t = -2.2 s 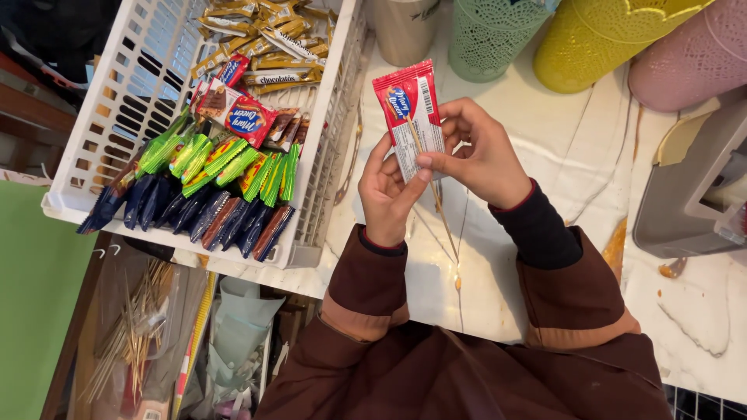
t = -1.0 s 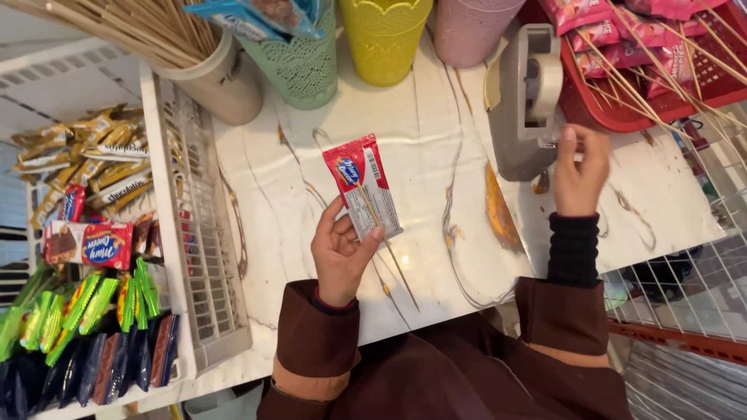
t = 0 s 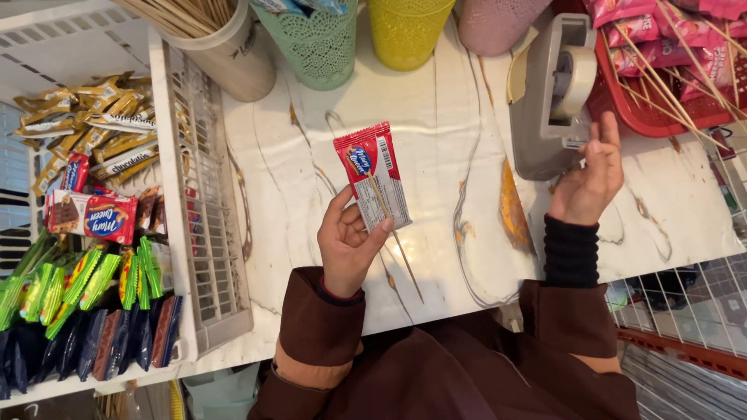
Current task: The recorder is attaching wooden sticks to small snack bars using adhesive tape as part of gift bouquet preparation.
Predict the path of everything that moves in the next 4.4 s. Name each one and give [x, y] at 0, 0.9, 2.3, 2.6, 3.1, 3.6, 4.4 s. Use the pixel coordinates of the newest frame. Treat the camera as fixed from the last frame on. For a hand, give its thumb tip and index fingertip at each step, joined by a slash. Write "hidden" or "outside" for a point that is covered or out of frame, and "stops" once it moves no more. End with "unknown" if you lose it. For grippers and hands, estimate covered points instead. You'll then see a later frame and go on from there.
red Mary Queen snack bar: [372, 177] [361, 175] [359, 185] [363, 189] [353, 200] [353, 199] [344, 183]
thin wooden stick: [398, 240] [391, 239] [374, 251] [375, 255] [371, 259] [366, 257] [373, 248]
left hand: [387, 223]/[361, 182] [379, 221]/[350, 181] [363, 220]/[346, 191] [364, 221]/[348, 192] [350, 219]/[342, 205] [348, 214]/[345, 205] [356, 224]/[332, 188]
right hand: [595, 146]/[589, 154] [575, 177]/[572, 166] [387, 225]/[361, 204] [383, 208]/[391, 137] [358, 217]/[373, 146] [358, 216]/[375, 155] [360, 207]/[369, 183]

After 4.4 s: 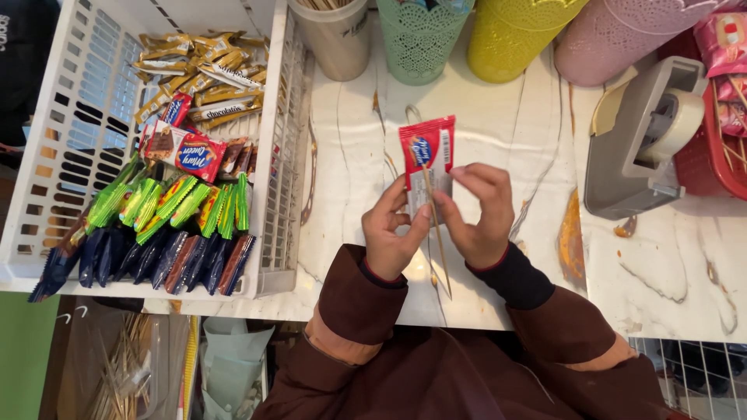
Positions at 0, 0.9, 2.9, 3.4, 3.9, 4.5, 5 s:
red Mary Queen snack bar: [428, 167] [421, 166] hidden hidden hidden outside outside
thin wooden stick: [439, 234] [420, 253] hidden hidden hidden hidden hidden
left hand: [426, 209]/[412, 171] [420, 202]/[418, 180] [393, 184]/[370, 151] [392, 189]/[373, 159] [389, 189]/[371, 159] [393, 187]/[376, 159] [372, 187]/[356, 165]
right hand: [438, 193]/[461, 170] [433, 203]/[431, 184] unknown

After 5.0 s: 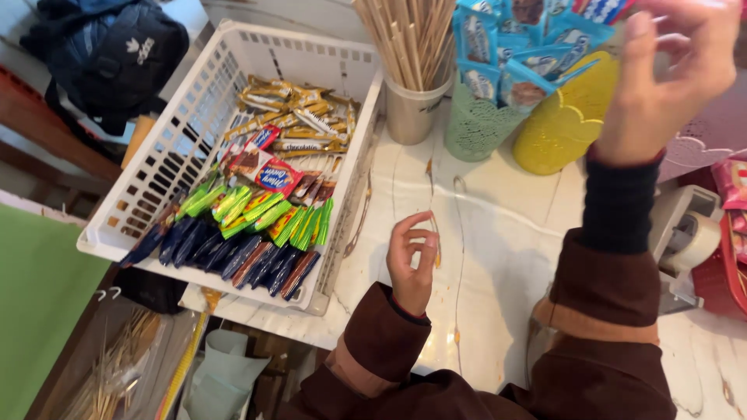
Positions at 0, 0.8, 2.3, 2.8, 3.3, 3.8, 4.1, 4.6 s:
red Mary Queen snack bar: [264, 170] [263, 168] [433, 221] [429, 203] [431, 215] [396, 204] stops
left hand: [434, 239]/[424, 217] [381, 261]/[366, 237] [424, 238]/[402, 208] [437, 244]/[419, 206] [426, 240]/[416, 216] [399, 227]/[391, 209] stops
right hand: [632, 25]/[636, 16] [284, 171]/[305, 165] [444, 237]/[443, 225] [441, 226]/[433, 202] [442, 222]/[454, 189] [414, 105]/[414, 98] [416, 81]/[426, 78] [438, 58]/[444, 59]

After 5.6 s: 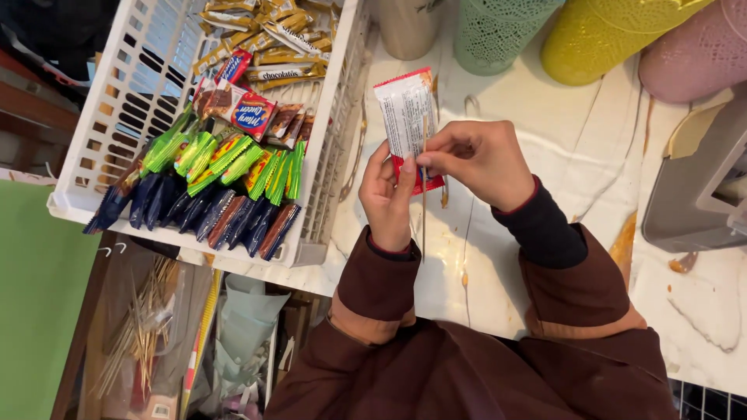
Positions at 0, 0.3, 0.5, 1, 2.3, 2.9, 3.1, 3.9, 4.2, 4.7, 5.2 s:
red Mary Queen snack bar: [410, 128] [415, 126] [415, 126] [420, 132] [533, 161] [528, 160] [525, 160] [519, 155] [515, 153] [492, 144] [476, 139]
thin wooden stick: [424, 192] [431, 191] [433, 196] [433, 199] [519, 233] [516, 230] [514, 230] [511, 224] [510, 222] [492, 213] [479, 209]
left hand: [411, 164]/[397, 135] [426, 176]/[402, 134] [428, 178]/[401, 132] [430, 175]/[410, 135] [529, 201]/[517, 162] [525, 201]/[512, 161] [522, 200]/[509, 161] [516, 196]/[504, 156] [514, 195]/[501, 155] [495, 186]/[480, 145] [481, 181]/[465, 141]
right hand: [427, 158]/[426, 152] [427, 157]/[436, 152] [424, 156]/[445, 136] [430, 162]/[453, 136] outside outside outside [728, 237]/[713, 248] [716, 242]/[705, 251] [552, 184]/[526, 182] [514, 161]/[487, 168]

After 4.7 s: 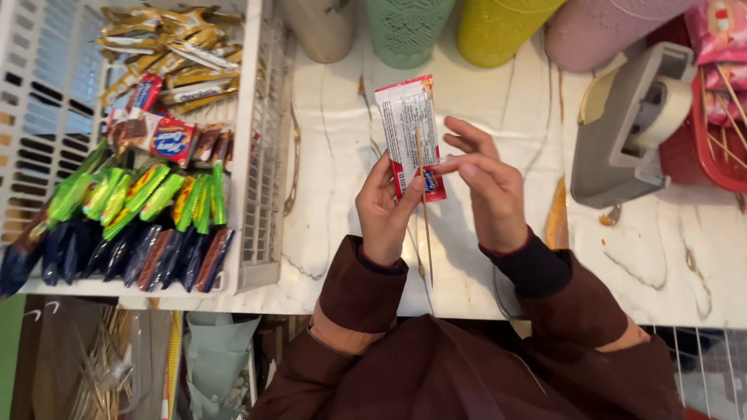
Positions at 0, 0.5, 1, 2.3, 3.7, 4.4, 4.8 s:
red Mary Queen snack bar: [411, 139] [393, 137] [396, 143] [409, 148] [401, 175] [412, 159] [379, 153]
thin wooden stick: [425, 207] [411, 205] [414, 202] [413, 214] [420, 233] [433, 212] [405, 210]
left hand: [421, 180]/[402, 141] [406, 177]/[386, 140] [405, 179]/[386, 145] [413, 179]/[397, 150] [398, 183]/[394, 183] [420, 191]/[405, 163] [392, 186]/[374, 159]
right hand: [469, 170]/[446, 171] [431, 153]/[410, 164] [433, 149]/[405, 161] [438, 182]/[419, 147] [414, 184]/[436, 116] [429, 160]/[451, 110] [414, 178]/[421, 136]

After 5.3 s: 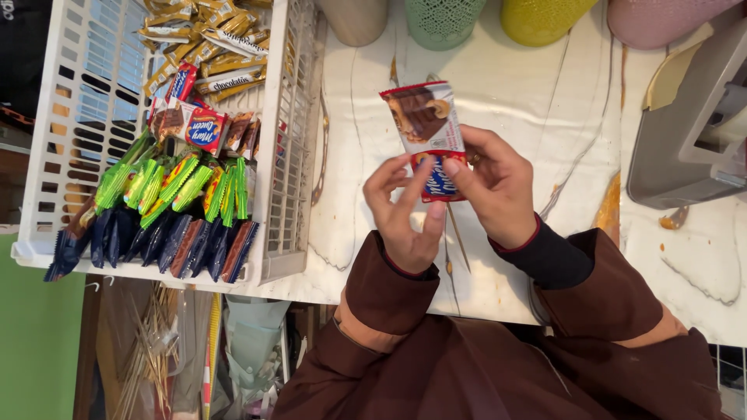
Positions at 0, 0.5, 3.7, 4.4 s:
left hand: [440, 200]/[425, 157] [437, 182]/[424, 151] [388, 156]/[376, 129] [307, 206]/[293, 185]
right hand: [451, 165]/[450, 127] [467, 149]/[469, 111] outside [186, 84]/[186, 71]

